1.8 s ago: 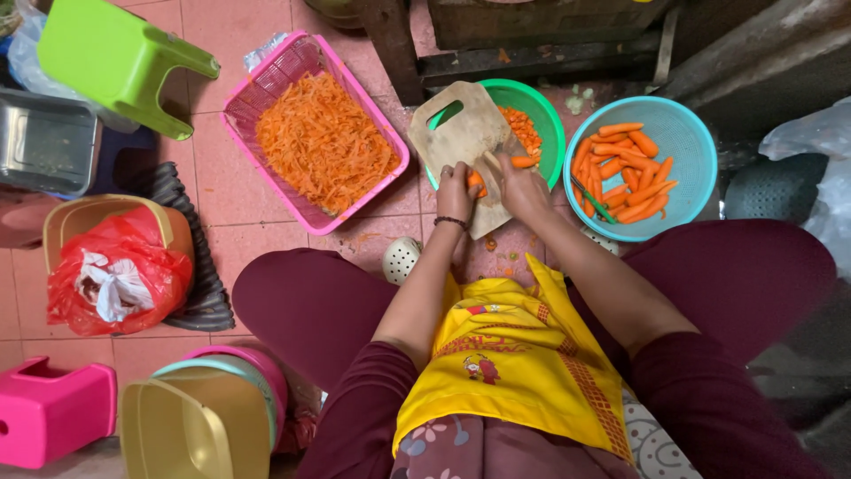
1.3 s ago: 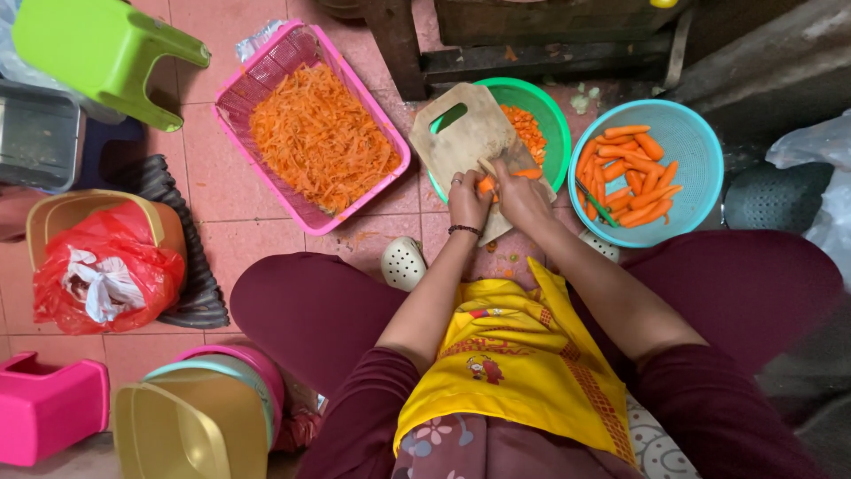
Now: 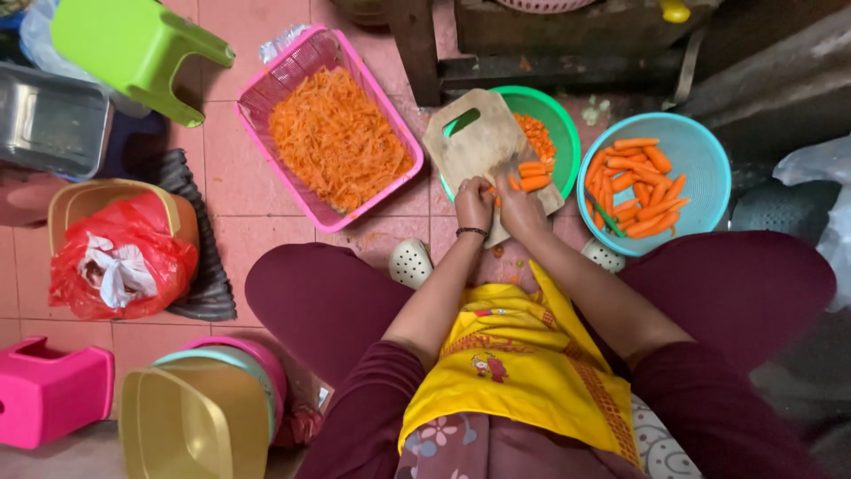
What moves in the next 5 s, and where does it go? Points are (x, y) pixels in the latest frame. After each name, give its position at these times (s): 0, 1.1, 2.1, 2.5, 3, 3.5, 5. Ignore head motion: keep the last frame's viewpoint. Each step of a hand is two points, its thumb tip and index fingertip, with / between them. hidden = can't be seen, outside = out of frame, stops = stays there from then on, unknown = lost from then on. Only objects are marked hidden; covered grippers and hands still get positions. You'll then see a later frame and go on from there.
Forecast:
wooden-handled cutting blade: (493, 181) (535, 161) (511, 186) (511, 186) (508, 186) (508, 183) (505, 177)
bunch of carrot sticks: (492, 193) (512, 187) (498, 196) (497, 195) (490, 198) (494, 193) (500, 192)
left hand: (490, 194)/(487, 188) (493, 194)/(507, 181) (492, 201)/(487, 191) (488, 200)/(487, 189) (487, 216)/(485, 188) (493, 207)/(485, 190) (500, 200)/(496, 190)
right hand: (506, 202)/(501, 187) (542, 176)/(548, 162) (521, 198)/(519, 187) (522, 200)/(519, 187) (519, 200)/(517, 187) (516, 198)/(516, 186) (518, 195)/(514, 176)

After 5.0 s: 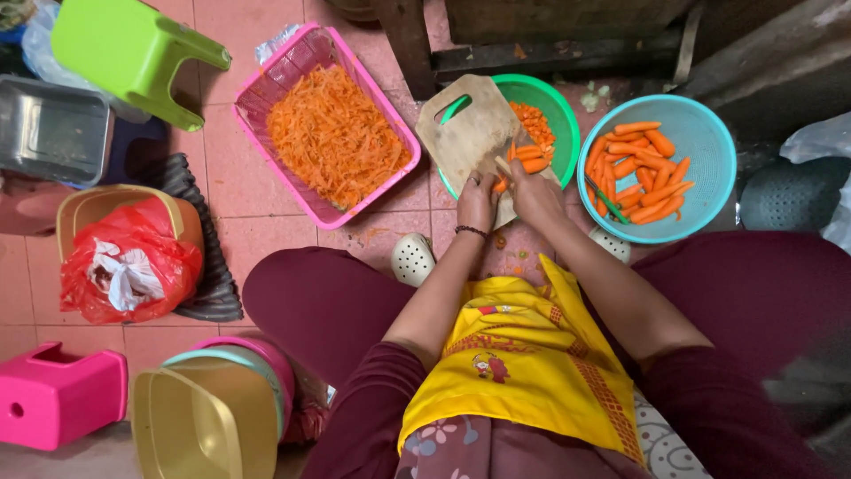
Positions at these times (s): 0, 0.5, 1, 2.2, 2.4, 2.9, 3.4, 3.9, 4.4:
wooden-handled cutting blade: (504, 169) (498, 168) (495, 182) (492, 180) (525, 153) (497, 187) (504, 168) (490, 168) (489, 171)
bunch of carrot sticks: (500, 185) (496, 185) (497, 197) (504, 174) (506, 171) (472, 144) (496, 188) stops
left hand: (500, 193)/(496, 183) (498, 192)/(493, 185) (497, 203)/(493, 197) (495, 194)/(491, 194) (509, 178)/(494, 164) (467, 146)/(474, 134) (489, 185)/(483, 179) (482, 176)/(477, 168) (483, 175)/(478, 162)
right hand: (518, 187)/(514, 168) (514, 185)/(511, 170) (514, 197)/(509, 186) (514, 192)/(515, 176) (534, 167)/(540, 145) (514, 201)/(503, 190) (515, 181)/(514, 174) (515, 181)/(501, 166) (511, 184)/(502, 178)

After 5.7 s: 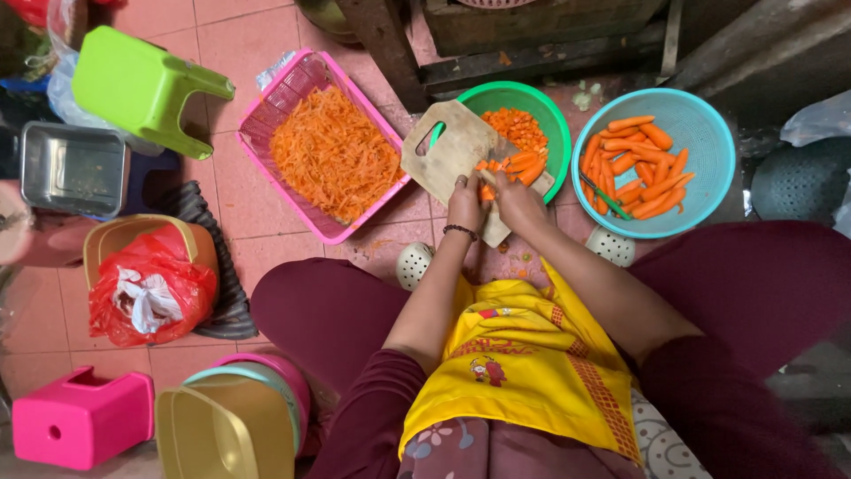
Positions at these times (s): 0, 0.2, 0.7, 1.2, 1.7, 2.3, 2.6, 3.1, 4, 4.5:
wooden-handled cutting blade: (488, 178) (484, 178) (482, 181) (539, 130) (483, 182) (490, 171) stops
bunch of carrot sticks: (487, 193) (487, 194) (485, 195) (471, 171) (454, 143) (484, 191) (486, 191) (486, 193) (479, 182) (480, 183)
left hand: (490, 203)/(479, 179) (488, 202)/(480, 188) (487, 199)/(479, 189) (513, 157)/(515, 142) (457, 141)/(454, 142) (483, 194)/(476, 186) (488, 194)/(479, 188) (483, 194)/(477, 188) (481, 186)/(479, 181) (479, 186)/(479, 184)
right hand: (501, 198)/(501, 181) (500, 199)/(497, 181) (492, 201)/(492, 181) (543, 145)/(554, 133) (492, 199)/(487, 178) (501, 188)/(502, 175) (498, 189)/(497, 179) (504, 195)/(501, 179) (495, 190)/(491, 179) (497, 188)/(492, 165)

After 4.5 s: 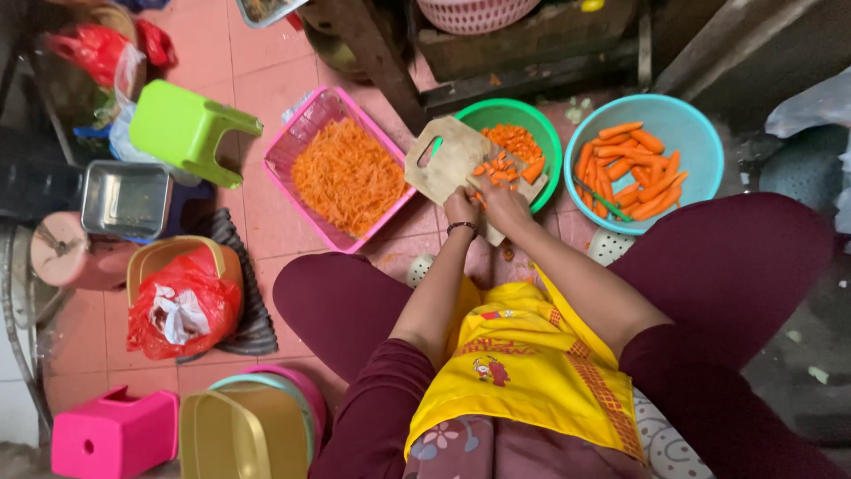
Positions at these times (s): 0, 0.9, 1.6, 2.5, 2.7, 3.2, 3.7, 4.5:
wooden-handled cutting blade: (475, 184) (504, 175) (492, 184) (487, 187) (485, 187) (477, 189) stops
right hand: (486, 198)/(481, 177) (511, 185)/(517, 169) (502, 199)/(505, 187) (500, 200)/(499, 192) (500, 200)/(498, 190) (495, 206)/(486, 187) (492, 205)/(486, 187) (487, 205)/(485, 194)

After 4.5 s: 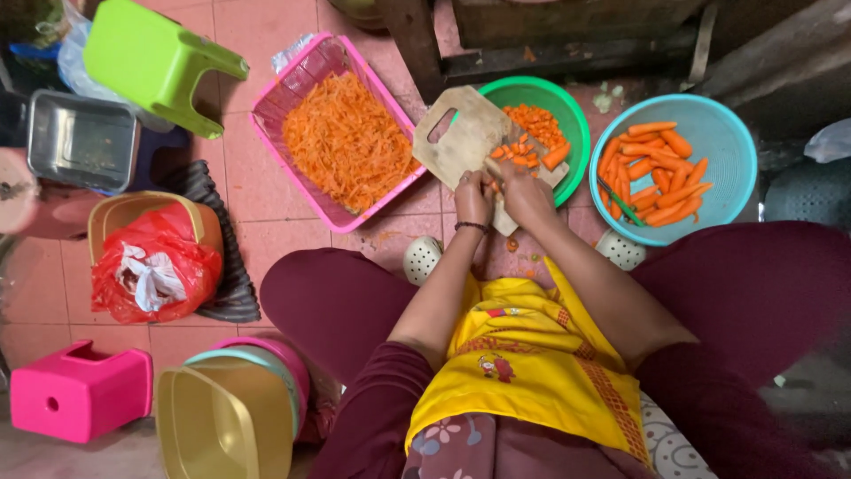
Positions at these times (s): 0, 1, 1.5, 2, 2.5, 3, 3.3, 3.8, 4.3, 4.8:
wooden cutting board: (480, 152) (480, 152) (480, 152) (474, 158) (476, 160) (490, 164) (497, 163) (502, 180) (482, 169) (482, 169)
wooden-handled cutting blade: (493, 168) (583, 107) (592, 107) (511, 153) (498, 170) (546, 144) (544, 142) (563, 126) (529, 164) (500, 174)
thick carrot chunk: (556, 156) (556, 156) (556, 156) (556, 156) (556, 156) hidden hidden hidden (490, 190) (503, 191)
left hand: (494, 188)/(489, 185) (557, 151)/(552, 132) (555, 155)/(556, 152) (440, 167)/(435, 167) (442, 171)/(436, 169) (462, 170)/(446, 170) (468, 171)/(453, 169) (475, 189)/(447, 173) (495, 193)/(478, 172) (497, 198)/(491, 185)
right hand: (507, 187)/(506, 175) (587, 123)/(596, 103) (603, 120)/(604, 110) (518, 153)/(521, 147) (509, 177)/(507, 168) (553, 152)/(553, 141) (545, 152)/(551, 144) (565, 129)/(579, 123) (531, 175)/(542, 158) (508, 190)/(513, 184)

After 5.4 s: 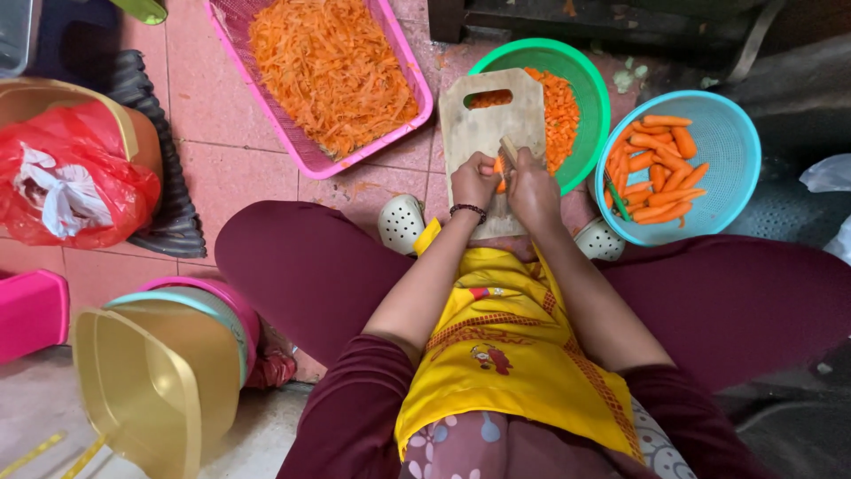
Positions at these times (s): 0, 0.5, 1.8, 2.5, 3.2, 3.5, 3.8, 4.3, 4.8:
wooden-handled cutting blade: (508, 153) (505, 162) (506, 155) (495, 154) (492, 160) (491, 159) (526, 156) (525, 173) (520, 169)
left hand: (496, 179)/(493, 167) (499, 177)/(490, 162) (496, 176)/(479, 161) (494, 170)/(486, 160) (482, 168)/(482, 166) (478, 168)/(481, 167) (481, 172)/(491, 156) (490, 177)/(492, 158) (491, 168)/(483, 163)
right hand: (515, 176)/(518, 168) (509, 179)/(516, 166) (509, 173)/(519, 159) (512, 175)/(510, 165) (509, 179)/(507, 167) (504, 181)/(505, 163) (535, 169)/(543, 159) (536, 185)/(540, 173) (531, 183)/(534, 174)

